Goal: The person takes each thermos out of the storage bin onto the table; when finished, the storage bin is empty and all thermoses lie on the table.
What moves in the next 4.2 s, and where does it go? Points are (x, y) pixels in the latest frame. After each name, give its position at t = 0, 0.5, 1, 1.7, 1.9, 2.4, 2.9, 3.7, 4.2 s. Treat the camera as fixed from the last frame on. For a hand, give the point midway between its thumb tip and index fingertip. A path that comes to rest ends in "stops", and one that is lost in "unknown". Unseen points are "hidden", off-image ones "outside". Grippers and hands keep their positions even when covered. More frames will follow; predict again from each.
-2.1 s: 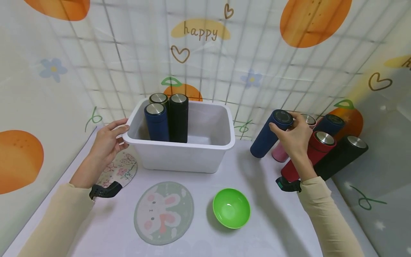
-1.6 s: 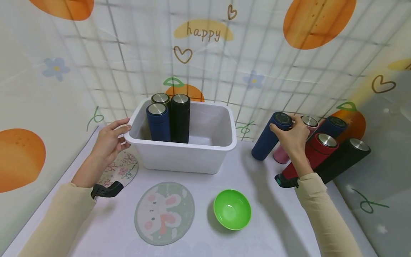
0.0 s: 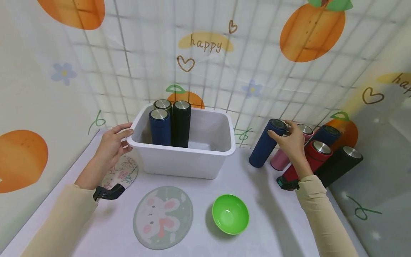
right hand: (276, 125) (277, 117) (256, 112) (235, 101) (228, 97) (219, 93) (207, 94) (185, 101) (180, 104)

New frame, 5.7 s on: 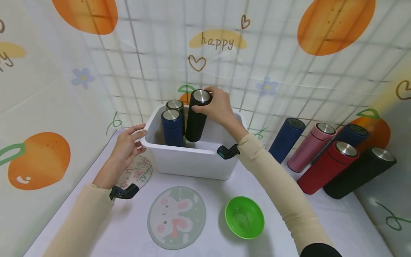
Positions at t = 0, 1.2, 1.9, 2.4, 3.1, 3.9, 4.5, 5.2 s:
black thermos with silver lid: (197, 116) (227, 104) (265, 111) (290, 118) (302, 133) (293, 155) (290, 158) (288, 159)
right hand: (196, 99) (238, 88) (282, 101) (309, 110) (324, 126) (307, 138) (301, 141) (299, 142)

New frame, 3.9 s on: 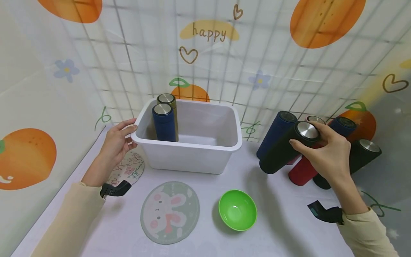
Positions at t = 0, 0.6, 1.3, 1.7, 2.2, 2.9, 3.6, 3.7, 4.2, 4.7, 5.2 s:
right hand: (299, 132) (293, 135) (291, 135) (292, 134) (300, 123) (273, 120) (247, 119) (242, 119) (225, 120) (213, 122) (202, 123)

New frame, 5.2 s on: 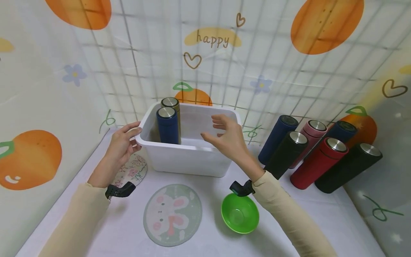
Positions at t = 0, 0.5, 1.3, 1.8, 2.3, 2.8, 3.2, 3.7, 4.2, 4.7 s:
blue thermos with silver lid: (168, 126) (168, 126) (168, 126) (168, 126) (168, 126) (168, 126) (168, 127) (170, 128) (176, 125) (179, 120)
right hand: (205, 125) (195, 124) (181, 119) (175, 118) (167, 118) (164, 117) (166, 119) (166, 122) (174, 114) (179, 108)

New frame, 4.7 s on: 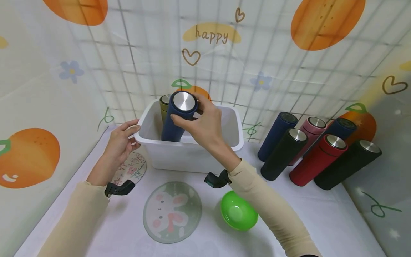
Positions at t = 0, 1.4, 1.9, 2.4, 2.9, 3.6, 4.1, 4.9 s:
blue thermos with silver lid: (178, 117) (236, 92) (259, 91) (267, 95) (269, 102) (261, 120) (254, 129) (251, 133)
right hand: (177, 106) (248, 82) (272, 80) (280, 84) (278, 92) (264, 107) (257, 114) (255, 117)

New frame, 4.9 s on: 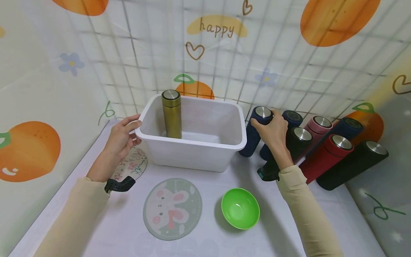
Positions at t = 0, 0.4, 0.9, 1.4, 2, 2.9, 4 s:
blue thermos with silver lid: (255, 131) (255, 131) (255, 132) (255, 132) (251, 139) stops
right hand: (259, 115) (261, 113) (262, 113) (263, 108) (255, 98) (230, 89) (206, 85)

